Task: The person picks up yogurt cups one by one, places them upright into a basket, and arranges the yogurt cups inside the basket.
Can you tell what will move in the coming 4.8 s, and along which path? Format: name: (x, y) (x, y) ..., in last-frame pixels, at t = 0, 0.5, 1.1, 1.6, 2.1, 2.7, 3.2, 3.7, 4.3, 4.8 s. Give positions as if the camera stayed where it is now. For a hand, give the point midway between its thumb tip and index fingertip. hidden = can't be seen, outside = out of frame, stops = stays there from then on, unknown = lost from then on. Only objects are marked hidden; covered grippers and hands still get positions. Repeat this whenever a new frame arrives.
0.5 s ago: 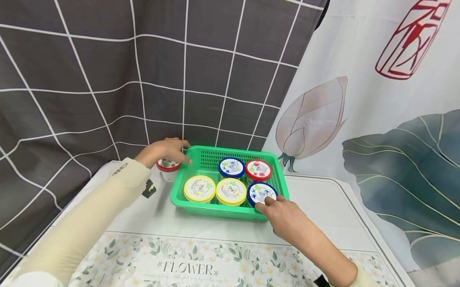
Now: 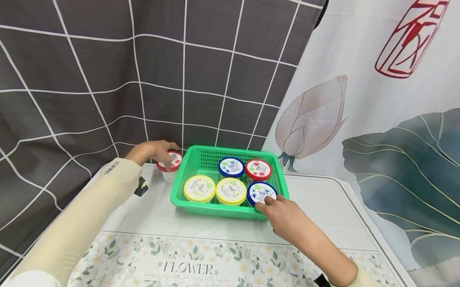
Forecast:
yogurt cup with red lid: (170, 167) (170, 166) (168, 165) (164, 161) (159, 153) (166, 144) (181, 144) (190, 146) (200, 153) (201, 158)
left hand: (175, 159) (178, 162) (177, 160) (172, 155) (170, 147) (178, 139) (193, 140) (202, 143) (210, 148) (212, 154)

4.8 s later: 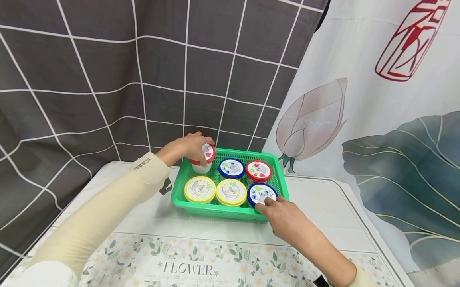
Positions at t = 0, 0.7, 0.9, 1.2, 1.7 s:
left hand: (213, 155) (214, 162) (215, 162) (215, 165) (216, 167)

